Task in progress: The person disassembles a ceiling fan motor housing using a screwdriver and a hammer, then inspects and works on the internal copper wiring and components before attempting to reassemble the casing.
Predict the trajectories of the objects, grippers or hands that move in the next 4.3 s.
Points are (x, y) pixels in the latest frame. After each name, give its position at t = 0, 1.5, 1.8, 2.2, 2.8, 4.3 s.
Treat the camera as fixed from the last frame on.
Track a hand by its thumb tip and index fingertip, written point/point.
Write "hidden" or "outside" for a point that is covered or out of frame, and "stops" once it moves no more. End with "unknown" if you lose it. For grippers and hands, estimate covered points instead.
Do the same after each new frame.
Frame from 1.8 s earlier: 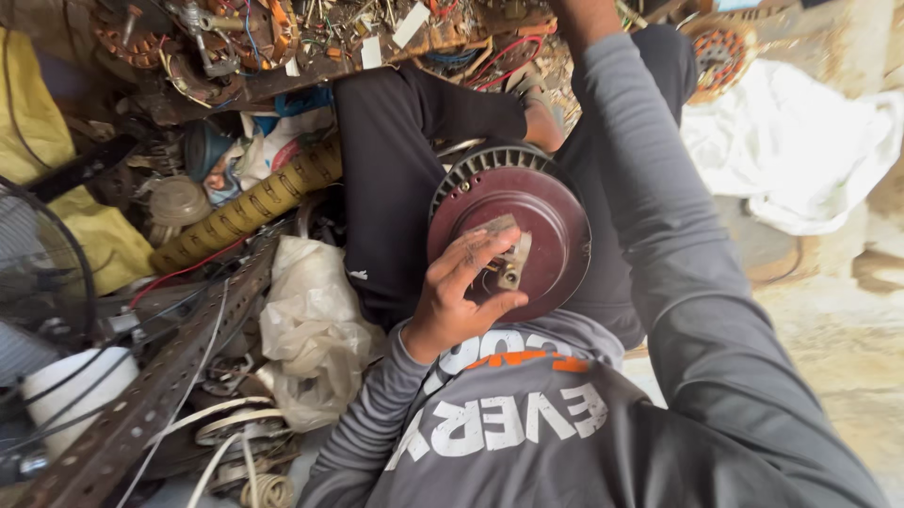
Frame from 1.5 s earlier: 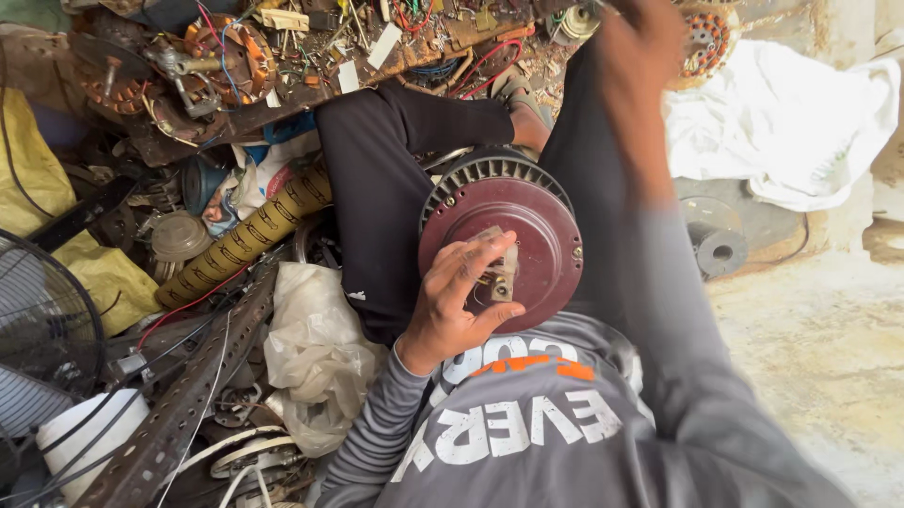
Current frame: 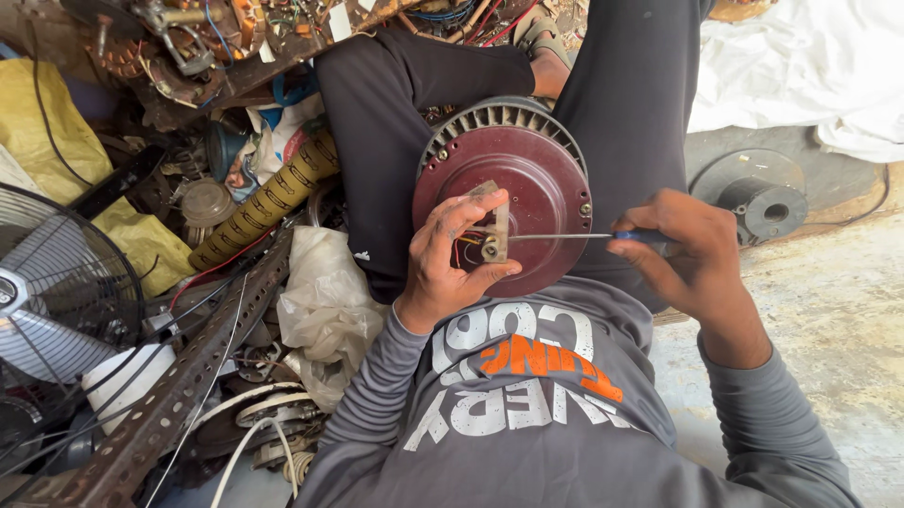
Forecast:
blue-handled screwdriver: (610, 236) (598, 244) (603, 241) (600, 249) (604, 258) hidden
metal bracket with black capacitor: (490, 237) (484, 254) (484, 254) (487, 253) (501, 252) hidden
left hand: (522, 270)/(481, 207) (528, 288)/(489, 213) (528, 286)/(487, 210) (528, 283)/(489, 226) (538, 286)/(506, 216) outside
right hand: (607, 245)/(625, 228) (614, 256)/(632, 195) (619, 247)/(637, 211) (631, 238)/(640, 207) (615, 254)/(646, 220) outside

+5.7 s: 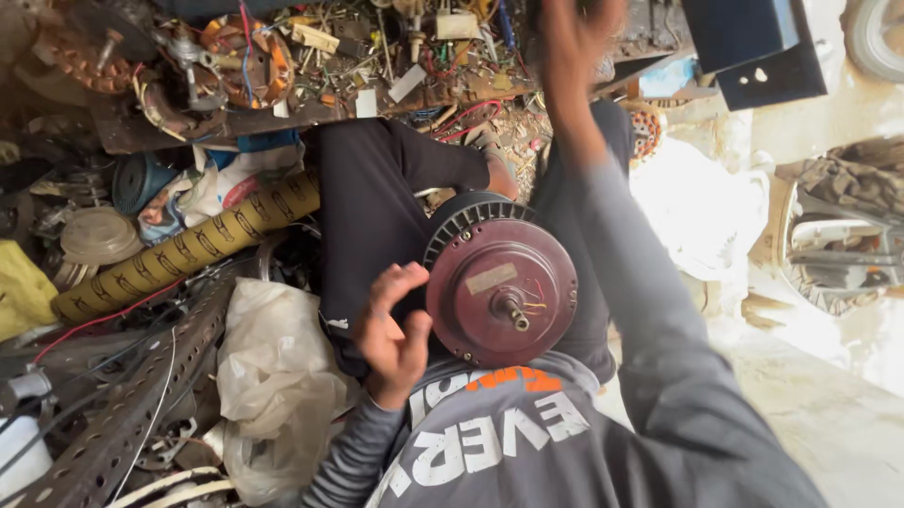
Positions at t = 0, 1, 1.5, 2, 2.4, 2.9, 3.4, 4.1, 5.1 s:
maroon ceiling fan motor housing: (500, 285) (519, 299) (521, 300) (522, 293) (523, 287) (514, 267) (525, 301) (537, 312) (529, 308)
green-handled screwdriver with yellow shaft: hidden (699, 383) (700, 383) (685, 389) (661, 364) (674, 313) (690, 383) (654, 454) (638, 445)
small casing screw: (593, 320) (593, 320) (593, 320) (596, 313) (593, 301) (582, 280) (599, 315) (593, 363) (569, 363)
left hand: (431, 303)/(412, 266) (496, 293)/(487, 247) (493, 294)/(486, 247) unknown

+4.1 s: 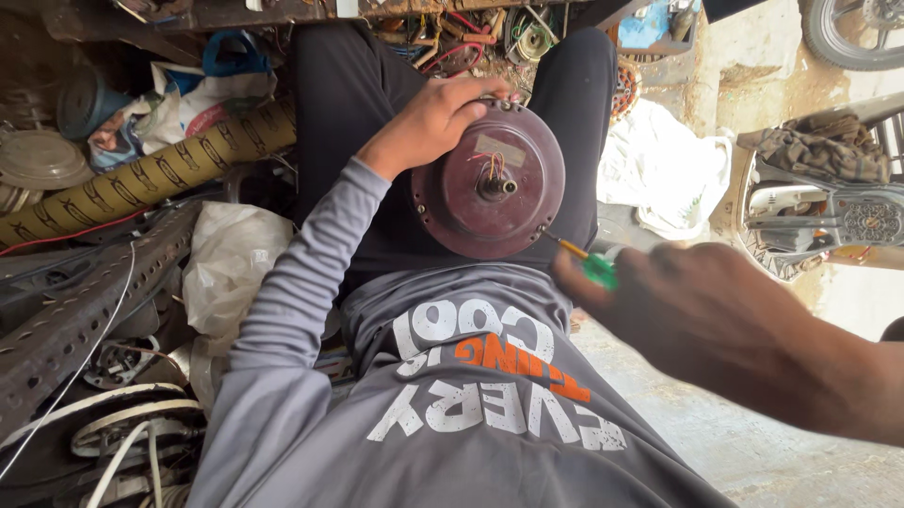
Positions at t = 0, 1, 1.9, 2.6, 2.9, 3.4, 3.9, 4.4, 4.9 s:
maroon ceiling fan motor housing: (489, 178) (478, 173) (496, 154) (472, 146) (473, 127) (473, 127) (473, 127) (477, 131) (461, 133)
green-handled screwdriver with yellow shaft: (596, 267) (581, 263) (577, 248) (628, 102) (631, 102) (643, 119) (639, 103) (641, 118) (623, 109)
small casing screw: (542, 229) (520, 233) hidden hidden hidden hidden hidden hidden hidden
left hand: (483, 106)/(504, 81) (431, 139)/(424, 125) (472, 156)/(469, 140) (518, 244)/(505, 232) (493, 219)/(485, 213) outside unknown
right hand: (619, 307)/(564, 267) (618, 310)/(551, 241) (611, 289)/(574, 239) (638, 122)/(643, 105) (640, 122)/(647, 103) (660, 140)/(654, 120) (657, 133)/(649, 102) (662, 144)/(655, 117) (641, 132)/(627, 101)

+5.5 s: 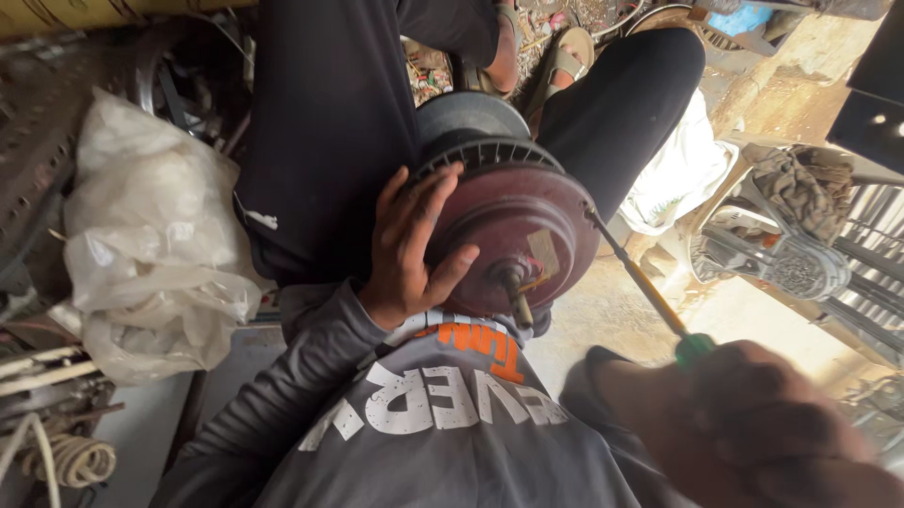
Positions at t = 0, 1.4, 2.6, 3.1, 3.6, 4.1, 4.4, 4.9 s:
maroon ceiling fan motor housing: (506, 233) (519, 348) (514, 351) (505, 316) (508, 330) (515, 342) (514, 330) (522, 342)
green-handled screwdriver with yellow shaft: (691, 344) (663, 449) hidden (632, 382) (656, 482) (687, 382) (687, 397) (690, 400)
small casing screw: (589, 214) (617, 357) (582, 305) (581, 303) (535, 349) stops
left hand: (471, 245)/(448, 173) (501, 196)/(502, 162) (441, 192)/(454, 158) (436, 221)/(443, 173) (505, 200)/(536, 166) (600, 237)/(625, 224) (590, 232)/(617, 224) (552, 230)/(564, 185)
right hand: (833, 361)/(819, 368) (695, 483)/(685, 445) (646, 447)/(662, 372) (654, 439)/(677, 362) outside/(642, 481) (694, 412)/(693, 377) (699, 420)/(690, 395) (659, 417)/(679, 382)

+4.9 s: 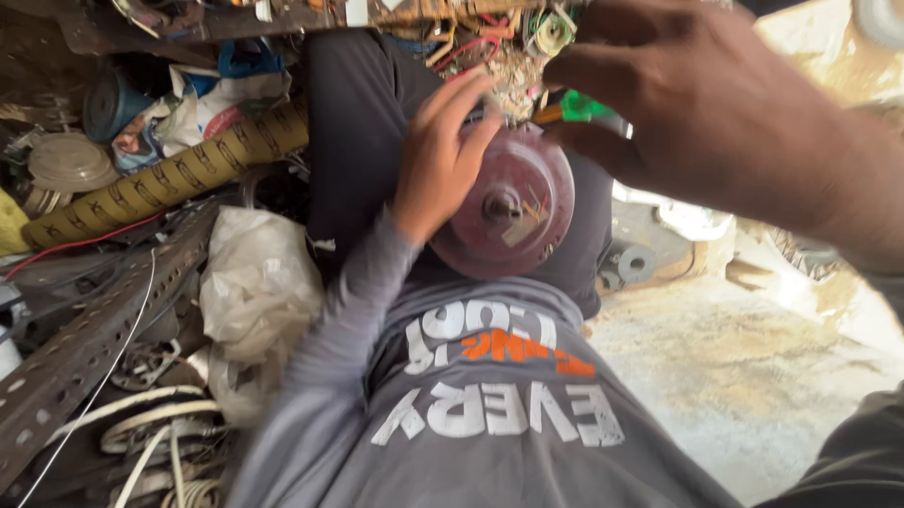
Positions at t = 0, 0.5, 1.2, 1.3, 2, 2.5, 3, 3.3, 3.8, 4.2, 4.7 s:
green-handled screwdriver with yellow shaft: (573, 109) (508, 78) (544, 115) (572, 127) (549, 146) (533, 160) (547, 171) (599, 121) (755, 161) outside hidden
small casing screw: hidden (505, 114) (511, 131) (512, 130) (526, 129) (524, 132) hidden hidden hidden hidden hidden
left hand: (499, 126)/(492, 91) (482, 186)/(435, 144) (487, 195)/(441, 151) (488, 194)/(442, 149) (491, 192)/(446, 143) (485, 192)/(446, 146) (504, 137)/(512, 112) (519, 130)/(523, 121) (517, 131)/(510, 119) (441, 27)/(434, 16) outside
right hand: (572, 144)/(551, 93) (738, 133)/(668, 136) (602, 181)/(575, 129) (598, 177)/(541, 121) (563, 155)/(540, 103) (566, 130)/(500, 67) (572, 160)/(552, 105) (593, 165)/(558, 114) (764, 170)/(767, 143) outside outside

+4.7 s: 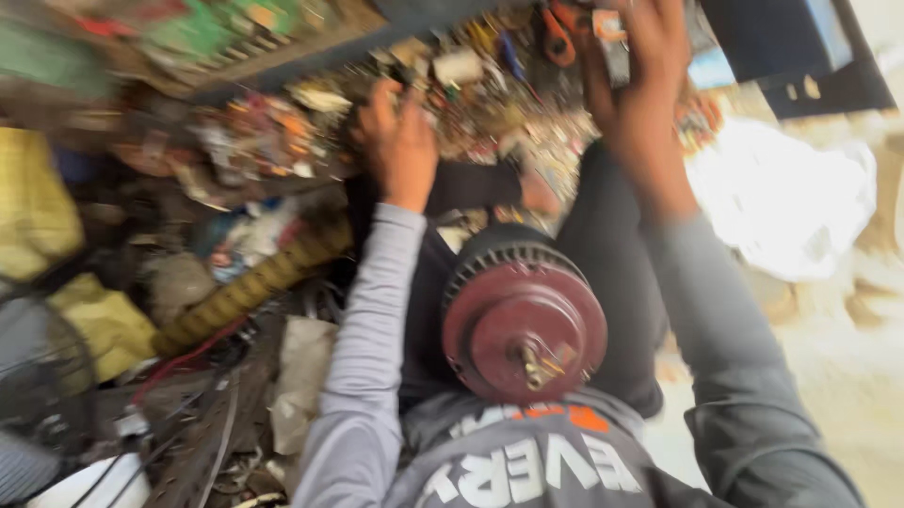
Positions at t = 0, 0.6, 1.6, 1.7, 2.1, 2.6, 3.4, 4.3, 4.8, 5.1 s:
maroon ceiling fan motor housing: (524, 323) (520, 324) (527, 323) (526, 322) (524, 313) (522, 314) (523, 315) (518, 321) (515, 315) (499, 294)
left hand: (424, 118)/(418, 95) (530, 394)/(542, 369) (543, 395)/(544, 379) (545, 395)/(546, 380) (539, 381)/(536, 366) (542, 385)/(537, 369) (539, 386)/(537, 370) (538, 381)/(524, 366) (549, 379)/(524, 373) (566, 362)/(518, 353)
right hand: (609, 89)/(614, 68) (603, 404)/(584, 381) (595, 394)/(581, 383) (597, 398)/(581, 387) (589, 392)/(584, 381) (609, 407)/(579, 397) (605, 412)/(573, 392) unknown

